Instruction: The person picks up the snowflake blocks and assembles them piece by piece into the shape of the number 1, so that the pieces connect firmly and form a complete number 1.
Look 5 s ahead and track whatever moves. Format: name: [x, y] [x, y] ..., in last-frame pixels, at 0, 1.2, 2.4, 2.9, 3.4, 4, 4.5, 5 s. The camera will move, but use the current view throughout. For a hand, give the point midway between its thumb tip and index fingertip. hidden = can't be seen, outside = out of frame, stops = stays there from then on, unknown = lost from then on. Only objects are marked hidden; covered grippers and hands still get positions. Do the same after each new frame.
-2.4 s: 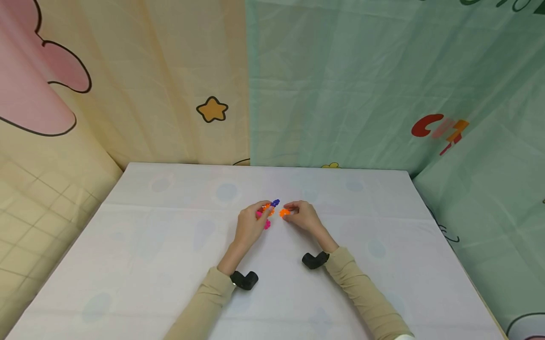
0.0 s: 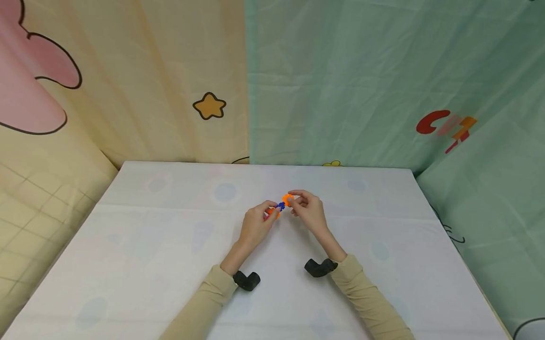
multicolored snowflake block chain: [272, 211] [271, 210] [260, 203] [253, 201] [251, 202] [253, 203] [256, 205] [259, 209]
orange snowflake block: [288, 199] [286, 201] [273, 195] [265, 192] [264, 193] [264, 193] [267, 197] [271, 201]
pink snowflake block: [266, 226] [266, 226] [266, 226] [266, 226] [266, 226] [267, 223] [278, 205] [284, 194]
left hand: [278, 209] [277, 207] [267, 200] [260, 198] [258, 196] [259, 197] [264, 201] [267, 205]
right hand: [287, 197] [286, 197] [280, 201] [269, 215] [262, 223] [266, 222] [277, 206] [282, 193]

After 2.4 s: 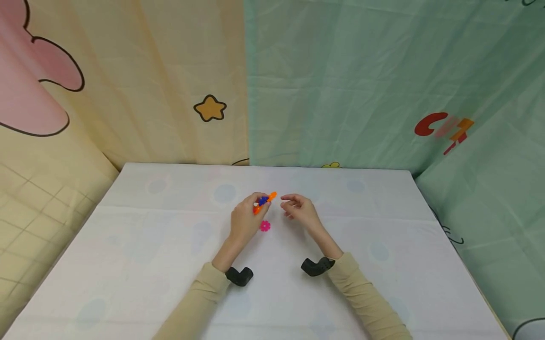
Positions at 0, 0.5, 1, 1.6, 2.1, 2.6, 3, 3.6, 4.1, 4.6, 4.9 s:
pink snowflake block: [266, 226] [266, 226] [266, 226] [267, 224] [277, 206] [283, 195] [283, 196] [283, 199] [282, 199] stops
right hand: [280, 202] [269, 216] [262, 224] [266, 223] [277, 207] [282, 194] [282, 193] [282, 198] stops

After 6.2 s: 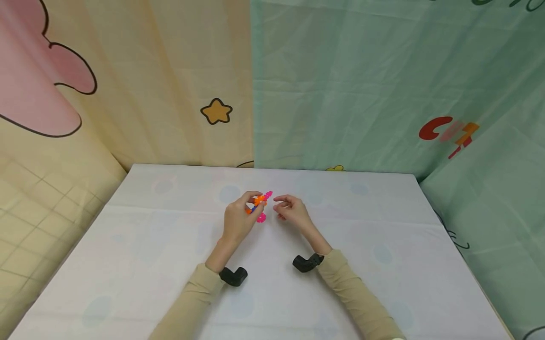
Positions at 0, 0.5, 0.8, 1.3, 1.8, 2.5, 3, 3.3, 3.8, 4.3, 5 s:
multicolored snowflake block chain: [253, 208] [252, 207] [252, 208] [252, 208] [255, 208] [261, 212] [263, 212] [264, 212] [265, 213] [266, 213] [273, 207]
orange snowflake block: [261, 200] [259, 200] [259, 200] [259, 201] [262, 201] [269, 209] [271, 209] [272, 209] [273, 208] [274, 210] [278, 203]
pink snowflake block: [268, 195] [267, 195] [268, 195] [267, 195] [269, 195] [275, 200] [277, 201] [279, 200] [280, 200] [279, 201] [282, 195]
pink snowflake block: [261, 217] [261, 217] [261, 217] [263, 217] [272, 210] [286, 196] [286, 194] [286, 193] [285, 193] [284, 194] [286, 188]
left hand: [261, 199] [260, 198] [261, 198] [261, 199] [265, 199] [269, 205] [272, 206] [273, 206] [274, 206] [275, 206] [278, 202]
right hand: [272, 205] [261, 214] [259, 218] [261, 217] [272, 209] [285, 193] [285, 192] [286, 191] [284, 191] [283, 192] [286, 186]

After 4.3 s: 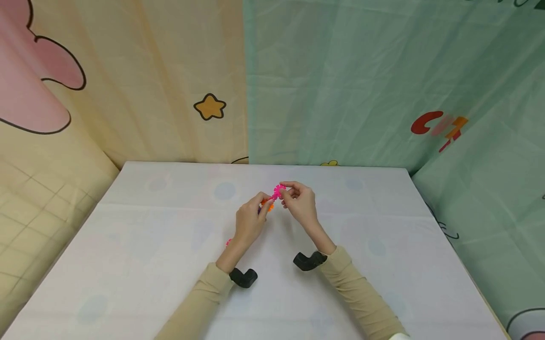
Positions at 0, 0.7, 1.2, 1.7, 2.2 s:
multicolored snowflake block chain: [261, 209] [269, 203] [272, 206] [273, 211] [274, 213]
orange snowflake block: [269, 206] [273, 198] [281, 188] [276, 190] [277, 194]
pink snowflake block: [274, 196] [277, 191] [285, 181] [277, 187] [276, 189]
pink snowflake block: [279, 190] [281, 184] [287, 174] [277, 185] [277, 186]
right hand: [278, 188] [281, 182] [287, 170] [277, 179] [276, 188]

